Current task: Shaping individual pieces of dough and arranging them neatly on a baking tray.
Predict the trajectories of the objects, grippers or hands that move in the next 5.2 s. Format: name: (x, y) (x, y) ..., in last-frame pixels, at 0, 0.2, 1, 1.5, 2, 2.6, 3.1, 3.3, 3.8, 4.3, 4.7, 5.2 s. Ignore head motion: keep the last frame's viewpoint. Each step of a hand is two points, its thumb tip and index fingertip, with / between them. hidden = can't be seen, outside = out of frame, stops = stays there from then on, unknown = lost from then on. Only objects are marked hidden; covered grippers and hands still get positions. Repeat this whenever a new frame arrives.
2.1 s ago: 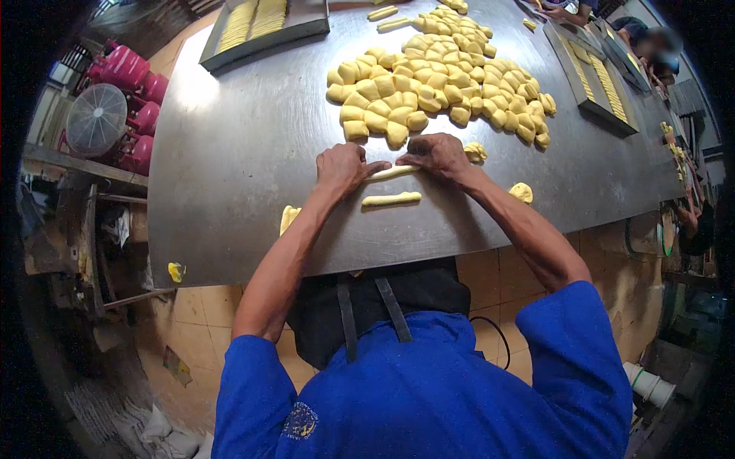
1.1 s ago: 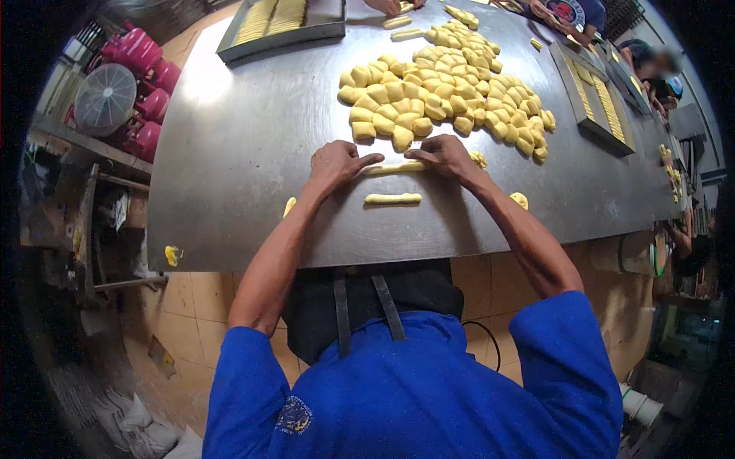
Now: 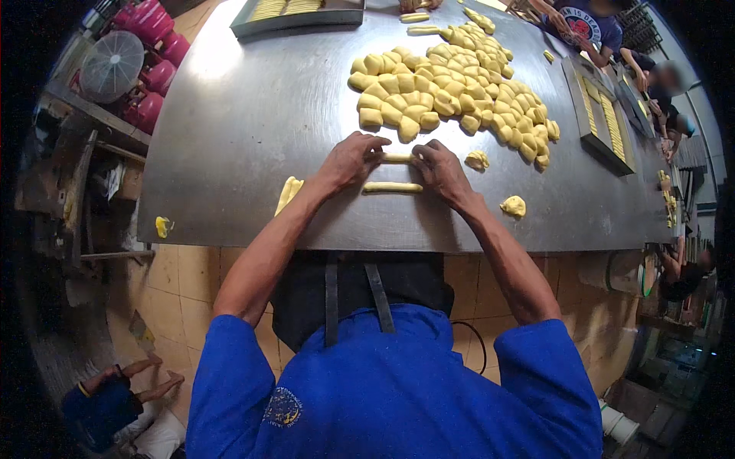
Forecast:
yellow dough stick: (397, 158) (396, 164) (395, 177) stops
yellow dough stick: (428, 119) (428, 119) (432, 118) (422, 191) (399, 225) (396, 200) (406, 228) (393, 239) (393, 230) (389, 224) (395, 228) (386, 228)
left hand: (383, 160)/(388, 143) (373, 165)/(377, 154) (368, 168)/(364, 150) (422, 188)/(425, 184) (391, 229)/(402, 211) (386, 193)/(393, 192) (390, 225)/(395, 230) (386, 241)/(392, 238) (383, 227)/(361, 218) (390, 228)/(362, 220) (392, 226)/(358, 221) (385, 223)/(356, 220)
right hand: (413, 165)/(416, 152) (424, 163)/(424, 159) (428, 116)/(434, 120) (425, 204)/(430, 186) (405, 229)/(408, 214) (473, 149)/(487, 140) (400, 227)/(398, 221) (402, 238)/(400, 234) (406, 229)/(415, 221) (401, 228)/(413, 218) (406, 222)/(421, 216) (394, 220)/(411, 208)

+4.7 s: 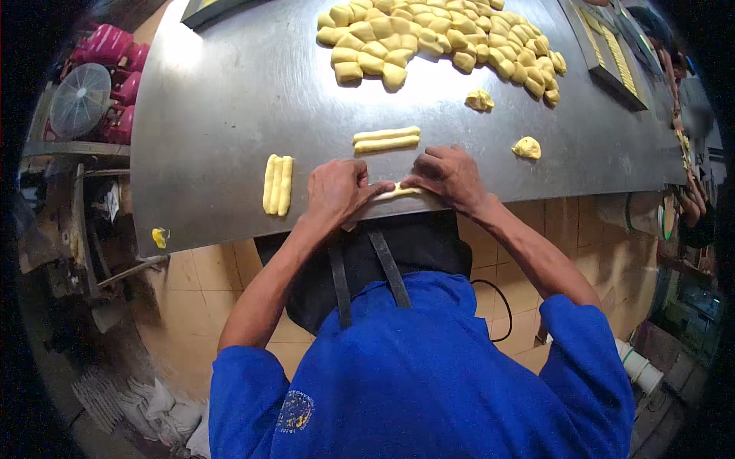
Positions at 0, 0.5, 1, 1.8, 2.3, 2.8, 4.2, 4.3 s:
yellow dough stick: (386, 134) (386, 134) (386, 134) (386, 134) (386, 134) (388, 136) (322, 168) (322, 168)
yellow dough stick: (387, 143) (387, 143) (387, 143) (387, 143) (387, 143) (390, 145) (314, 174) (314, 174)
yellow dough stick: (396, 190) (387, 192) (389, 190) (390, 183) (390, 131) (386, 127) (317, 166) (317, 166)
yellow dough stick: (394, 76) (394, 76) (394, 76) (394, 76) (394, 76) (394, 76) (404, 90) (403, 101)
left hand: (392, 188)/(355, 188) (385, 187)/(352, 188) (384, 181)/(350, 180) (367, 176)/(347, 174) (363, 144)/(362, 130) (374, 143)/(371, 121) (367, 183)/(358, 160) (368, 183)/(360, 161)
right hand: (407, 182)/(424, 172) (394, 181)/(412, 165) (398, 178)/(416, 163) (408, 172)/(417, 163) (424, 133)/(421, 120) (423, 138)/(412, 121) (402, 91)/(418, 95) (406, 104)/(421, 105)

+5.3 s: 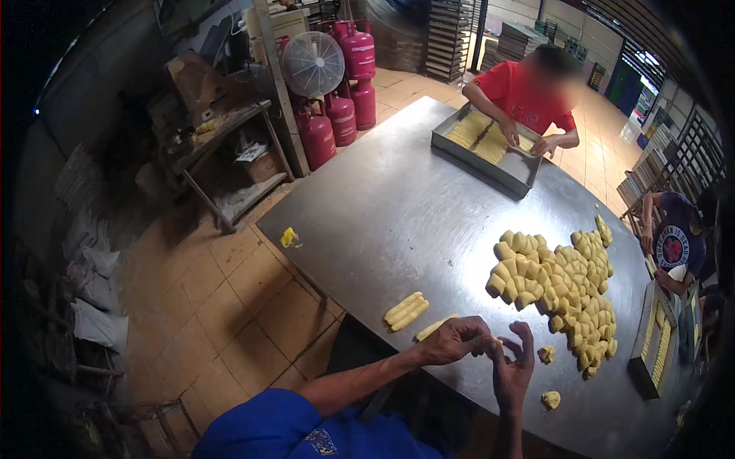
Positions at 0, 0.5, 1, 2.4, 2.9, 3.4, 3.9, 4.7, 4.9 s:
yellow dough stick: (496, 343) (489, 372) (487, 360) (492, 351) stops
yellow dough stick: hidden hidden hidden hidden (525, 305) (522, 345) (520, 330) (504, 336) (502, 337)
left hand: (488, 340)/(491, 340) (482, 366)/(483, 359) (474, 352)/(467, 337) (484, 347)/(467, 327) (491, 334)/(480, 325) (511, 342)/(513, 338) (514, 330)/(520, 326) (505, 333)/(500, 329) (494, 332)/(486, 315)
right hand: (497, 341)/(500, 336) (489, 370)/(497, 369) (494, 367)/(508, 366) (500, 341)/(504, 347) (519, 296)/(519, 305) (523, 357)/(530, 347) (520, 342)/(527, 332) (508, 338)/(515, 330) (511, 340)/(526, 341)

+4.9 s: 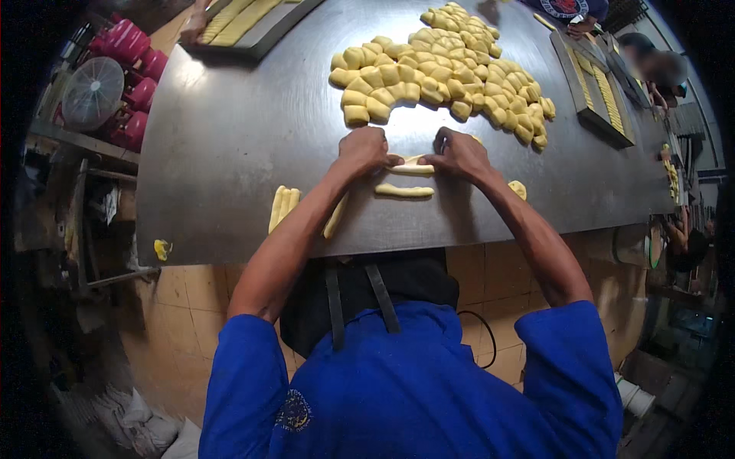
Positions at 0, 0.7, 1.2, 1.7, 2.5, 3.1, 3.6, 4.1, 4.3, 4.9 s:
yellow dough stick: (410, 165) (410, 168) (410, 166) (411, 161) (409, 161) (408, 157) (408, 157) (407, 167) (405, 185) (405, 188)
left hand: (398, 165)/(377, 154) (406, 165)/(377, 160) (410, 164)/(373, 158) (406, 160)/(372, 155) (404, 156)/(372, 141) (394, 186)/(360, 171) (384, 181)/(362, 166) (383, 166)/(389, 152) (383, 188)/(387, 180) (376, 175)/(367, 156)
right hand: (423, 161)/(443, 151) (420, 164)/(435, 155) (419, 158)/(434, 153) (418, 154)/(434, 150) (415, 153)/(432, 147) (412, 190)/(433, 183) (430, 174)/(439, 169) (433, 168)/(433, 164) (431, 185)/(428, 179) (385, 123)/(399, 140)

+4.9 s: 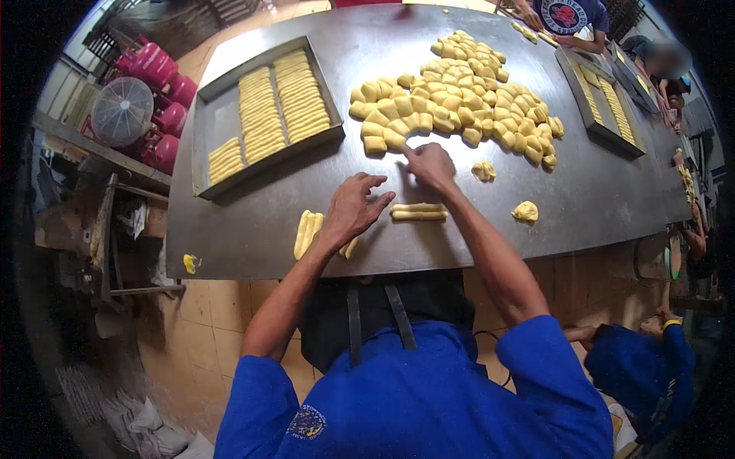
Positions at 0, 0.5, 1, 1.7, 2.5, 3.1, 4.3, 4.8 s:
yellow dough stick: (411, 151) (464, 180) (427, 186) (429, 182) (426, 186) (421, 182) stops
left hand: (393, 197)/(385, 179) (387, 203)/(380, 190) (419, 185)/(427, 180) (424, 175)/(419, 181) (421, 182)/(395, 181) (422, 181)/(391, 176) (419, 173)/(391, 167) (409, 166)/(391, 165)
right hand: (401, 148)/(415, 164) (459, 175)/(461, 173) (443, 198)/(438, 184) (426, 177)/(428, 169) (436, 184)/(451, 174) (432, 177)/(447, 169) (428, 170)/(447, 165) (436, 167)/(449, 167)

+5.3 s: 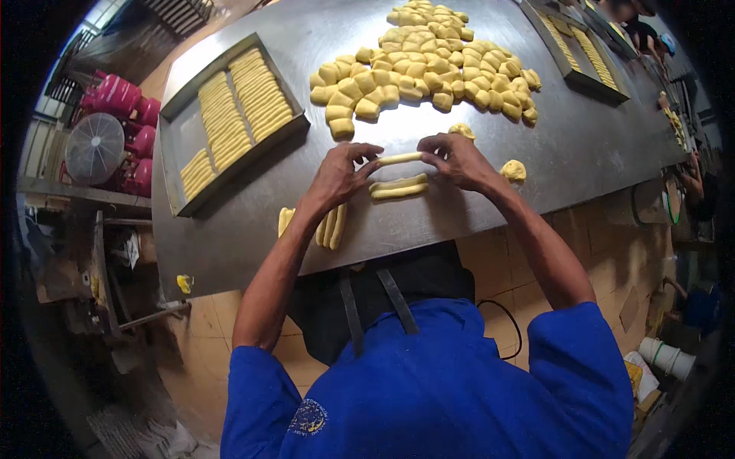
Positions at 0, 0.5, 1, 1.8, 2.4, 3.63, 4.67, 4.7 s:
yellow dough stick: (399, 192) (396, 192) (405, 190) (404, 189) (210, 200) (203, 184) (181, 195) (181, 195)
yellow dough stick: (397, 182) (395, 184) (403, 182) (401, 181) (205, 190) (200, 177) (178, 191) (178, 191)
yellow dough stick: (400, 158) (392, 177) (393, 176) (389, 176) (170, 201) (190, 175) (173, 187) (173, 187)
left hand: (377, 163)/(379, 151) (383, 201)/(377, 177) outside/(361, 436) (221, 188)/(215, 185) (208, 206)/(210, 187) (191, 184)/(194, 178) (204, 193)/(193, 187) (214, 195)/(206, 188)
right hand: (423, 156)/(421, 151) (426, 188)/(414, 166) (430, 190)/(418, 164) (419, 174)/(421, 165) (222, 164)/(230, 151) (214, 154)/(212, 146) (306, 166)/(308, 160) (322, 171)/(324, 165)

